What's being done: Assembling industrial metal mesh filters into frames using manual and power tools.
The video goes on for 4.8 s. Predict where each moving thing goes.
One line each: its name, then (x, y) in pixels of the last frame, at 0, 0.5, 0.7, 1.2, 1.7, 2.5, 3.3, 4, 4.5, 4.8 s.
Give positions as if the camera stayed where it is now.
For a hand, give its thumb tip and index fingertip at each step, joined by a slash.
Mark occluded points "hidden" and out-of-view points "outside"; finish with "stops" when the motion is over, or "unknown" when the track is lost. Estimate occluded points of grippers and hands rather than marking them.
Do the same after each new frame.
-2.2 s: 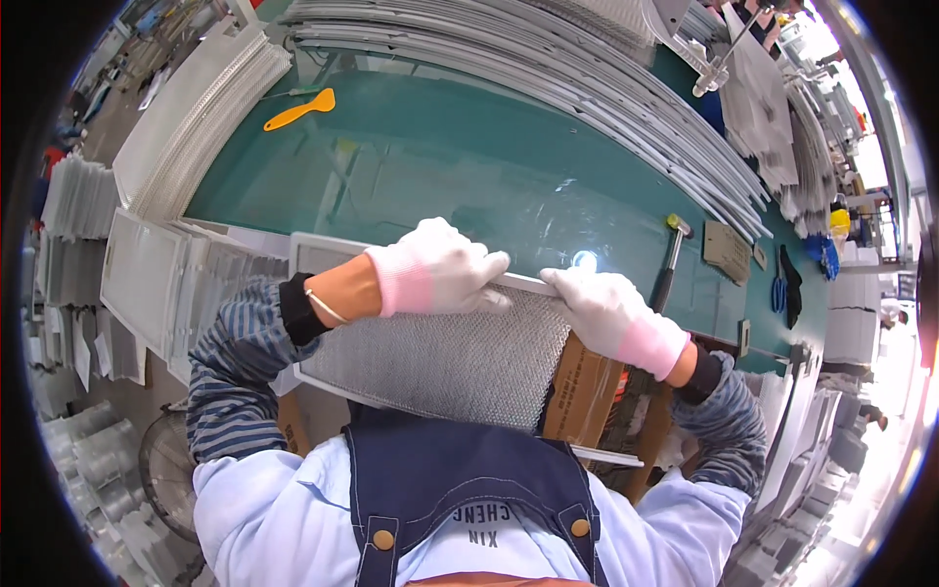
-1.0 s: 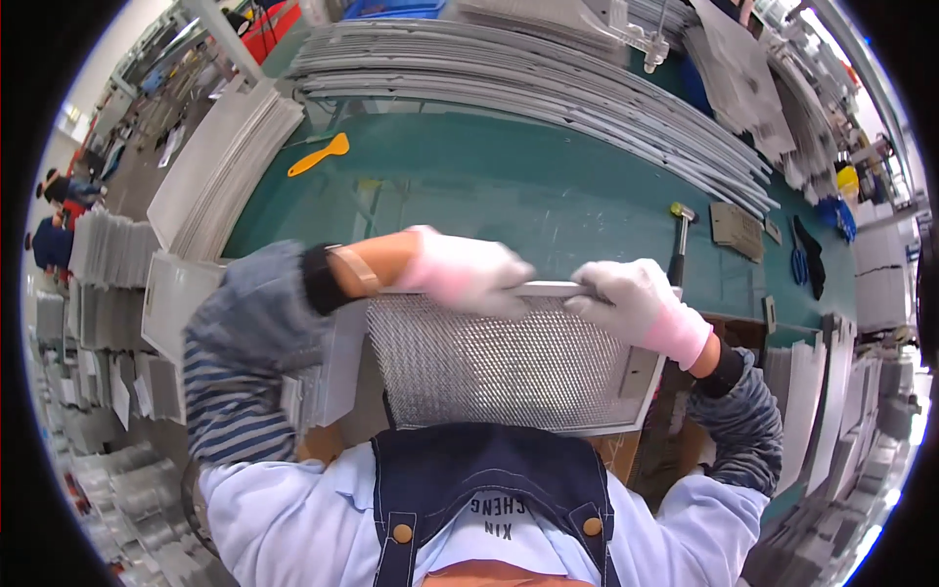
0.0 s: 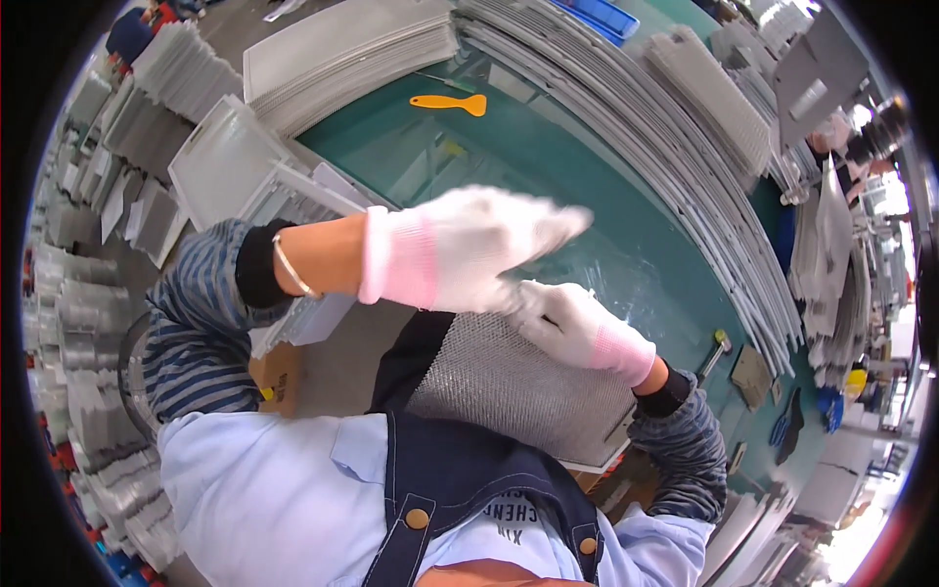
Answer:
framed metal mesh filter: (521, 384) (505, 371) (502, 371) (498, 375) (500, 373) (704, 233) (561, 336) (547, 359) (566, 359) (578, 373)
left hand: (527, 297)/(567, 239) (503, 299)/(513, 285) (501, 296)/(514, 292) (482, 289)/(501, 273) (470, 286)/(490, 269) (548, 153)/(621, 117) (570, 220)/(575, 88) (659, 329)/(685, 308) (663, 316)/(655, 290) (676, 370)/(665, 339)
right hand: (508, 315)/(511, 308) (523, 308)/(536, 312) (528, 301)/(543, 305) (517, 314)/(533, 318) (499, 311)/(515, 288) (686, 326)/(691, 296) (670, 316)/(665, 309) (679, 348)/(697, 304) (669, 346)/(732, 314) (709, 372)/(744, 359)

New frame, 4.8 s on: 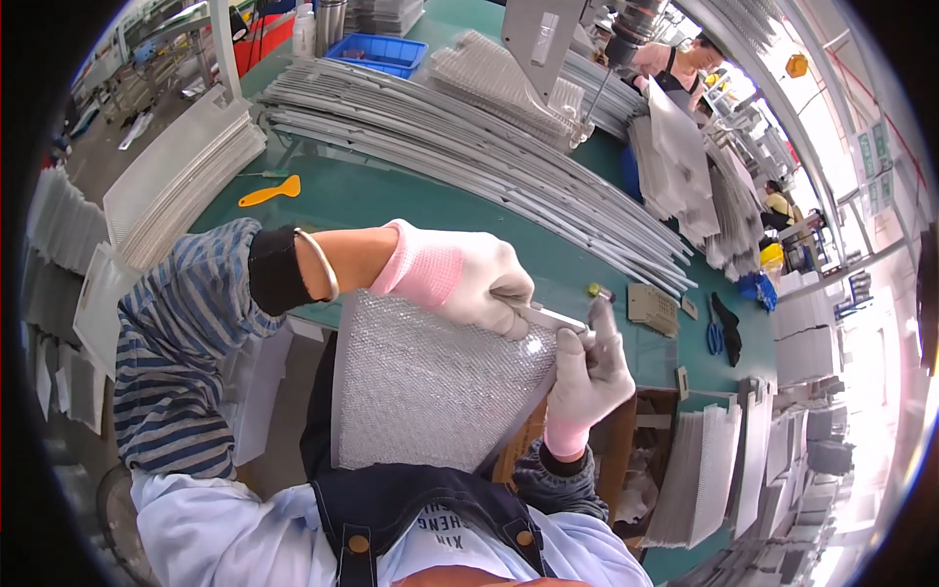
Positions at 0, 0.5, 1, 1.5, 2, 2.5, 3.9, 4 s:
framed metal mesh filter: (428, 384) (454, 353) (455, 213) (389, 186) (394, 185) (400, 180) (387, 184) (375, 186)
mallet with yellow tip and black grip: (599, 298) (599, 298) (599, 298) (592, 345) (622, 242) (597, 272) (578, 314) (578, 314)
orange power screwdriver with gray screw feeder: (599, 37) (599, 37) (599, 37) (599, 37) (599, 37) (599, 37) (554, 85) (544, 82)
left hand: (512, 342)/(498, 321) (365, 430)/(349, 420) (419, 153)/(407, 109) (513, 289)/(517, 232) (514, 260)/(501, 239) (514, 262)/(506, 242) (509, 261)/(536, 230) (518, 264)/(541, 224)
right hand: (561, 329)/(595, 301) (592, 304)/(581, 292) (556, 258)/(558, 264) (593, 304)/(607, 298) (605, 229)/(589, 210) (543, 265)/(534, 250) outside outside

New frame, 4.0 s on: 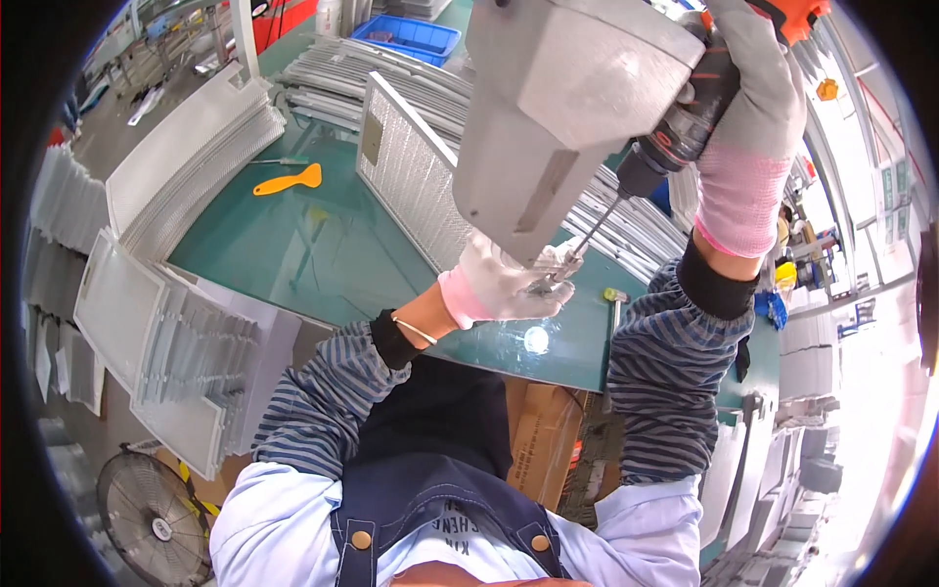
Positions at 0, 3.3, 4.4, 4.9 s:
framed metal mesh filter: (423, 188) (478, 351) (473, 371) (456, 364)
orange power screwdriver with gray screw feeder: (638, 110) (641, 258) (654, 241) (618, 260)
left hand: (567, 287)/(601, 252) (486, 332)/(473, 306) (502, 322)/(494, 311) (467, 322)/(468, 282)
right hand: (748, 10)/(722, 20) (817, 103)/(775, 96) (620, 79)/(599, 62) (704, 26)/outside

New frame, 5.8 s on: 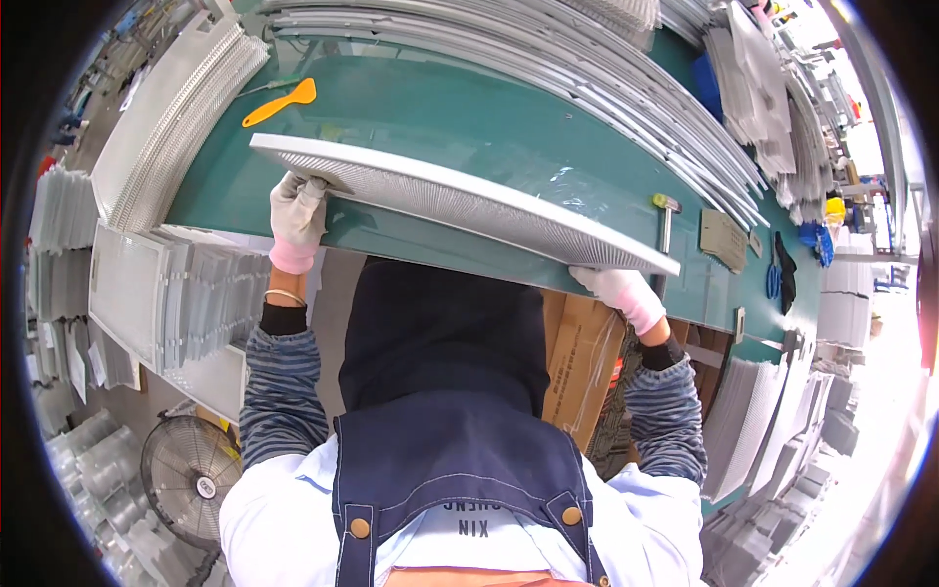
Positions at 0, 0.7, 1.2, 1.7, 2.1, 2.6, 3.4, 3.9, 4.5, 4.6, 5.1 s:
framed metal mesh filter: (462, 205) (477, 190) (705, 282) (162, 172) (183, 402) (202, 379) stops
notched metal mesh sheet: (154, 106) (154, 106) (154, 106) (154, 106) (154, 106) (154, 106) (162, 107) hidden (438, 199) (465, 221) (481, 227)
fine notched metal mesh sheet: hidden hidden hidden hidden hidden hidden hidden (757, 64) (621, 259) (486, 243) (482, 227)
left hand: (314, 183)/(323, 165) (322, 185)/(324, 177) (687, 290)/(738, 197) (134, 320)/(135, 303) (199, 434)/(201, 432) (128, 376)/(122, 376) (226, 1)/outside unknown
right hand: (574, 271)/(575, 253) (577, 259)/(579, 232) (727, 310)/(719, 299) (400, 308)/(381, 229) (450, 240)/(434, 220) (590, 99)/(592, 101) outside (805, 74)/(813, 60) (639, 299)/(645, 272) (551, 271)/(548, 247) (539, 245)/(533, 221)

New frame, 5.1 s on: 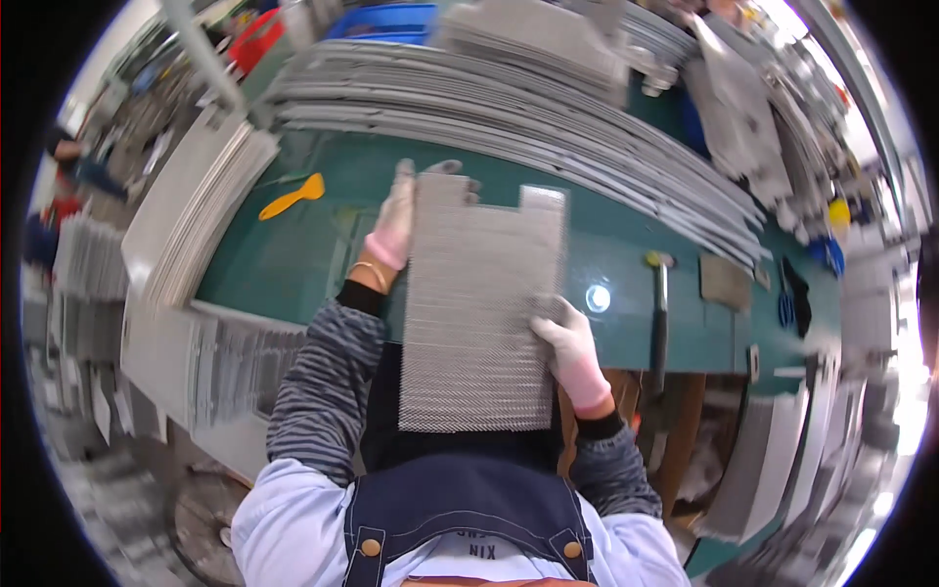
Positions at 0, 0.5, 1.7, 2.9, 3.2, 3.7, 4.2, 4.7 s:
notched metal mesh sheet: (481, 311) (479, 321) (469, 389) (483, 360) (456, 369) (467, 355) (491, 306) (479, 313)
fine notched metal mesh sheet: (481, 311) (477, 320) (485, 397) (488, 358) (470, 370) (482, 362) (492, 308) hidden
shiny notched metal mesh sheet: (770, 462) (770, 462) (770, 462) (770, 462) (770, 462) (780, 453) (845, 490) (477, 314)
left hand: (414, 165)/(460, 170) (422, 182)/(451, 172) (326, 262)/(337, 235) (463, 258)/(432, 211) (417, 261)/(429, 238) (431, 232)/(462, 225) (447, 158)/(483, 161) (393, 159)/(457, 169)
right hand: (535, 322)/(529, 298) (532, 320)/(530, 297) (541, 338)/(537, 320) (548, 316)/(542, 298) (517, 320)/(515, 307) (749, 471)/(782, 455) (846, 517)/(849, 525) (537, 313)/(537, 294)

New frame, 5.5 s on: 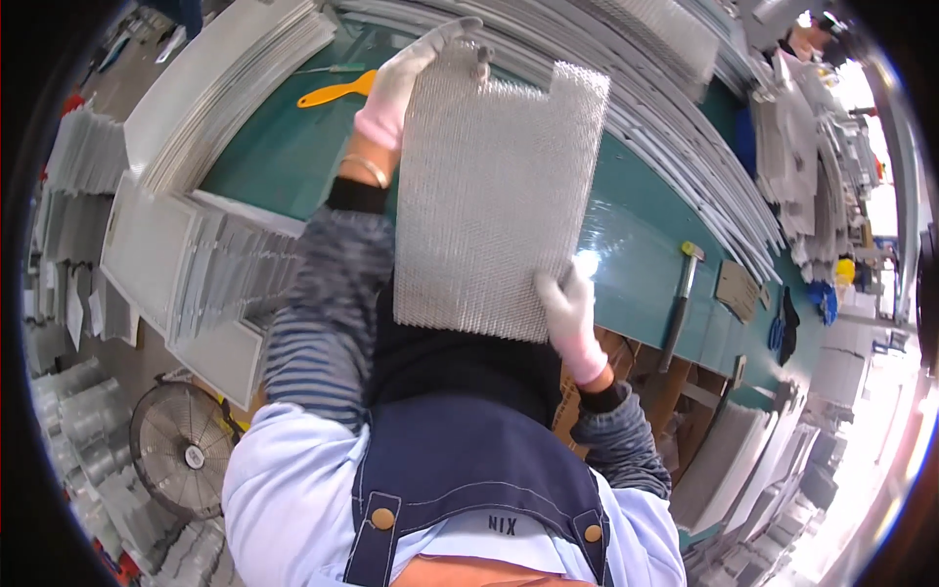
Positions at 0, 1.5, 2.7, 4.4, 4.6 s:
notched metal mesh sheet: (491, 205) (575, 294) (493, 317) (510, 306) (508, 306)
shiny notched metal mesh sheet: (491, 205) (600, 295) (495, 314) (529, 303) (527, 304)
small tan latch plate: (764, 296) (759, 295) (635, 209) (564, 204) (551, 203)
left hand: (442, 43)/(479, 31) (576, 225)/(575, 217) (538, 254)/(579, 221) (525, 217)/(515, 209) (508, 212)/(507, 203)
right hand: (539, 276)/(539, 251) (765, 298)/(767, 283) (639, 218)/(643, 209) (586, 214)/(575, 195) (574, 216)/(564, 196)

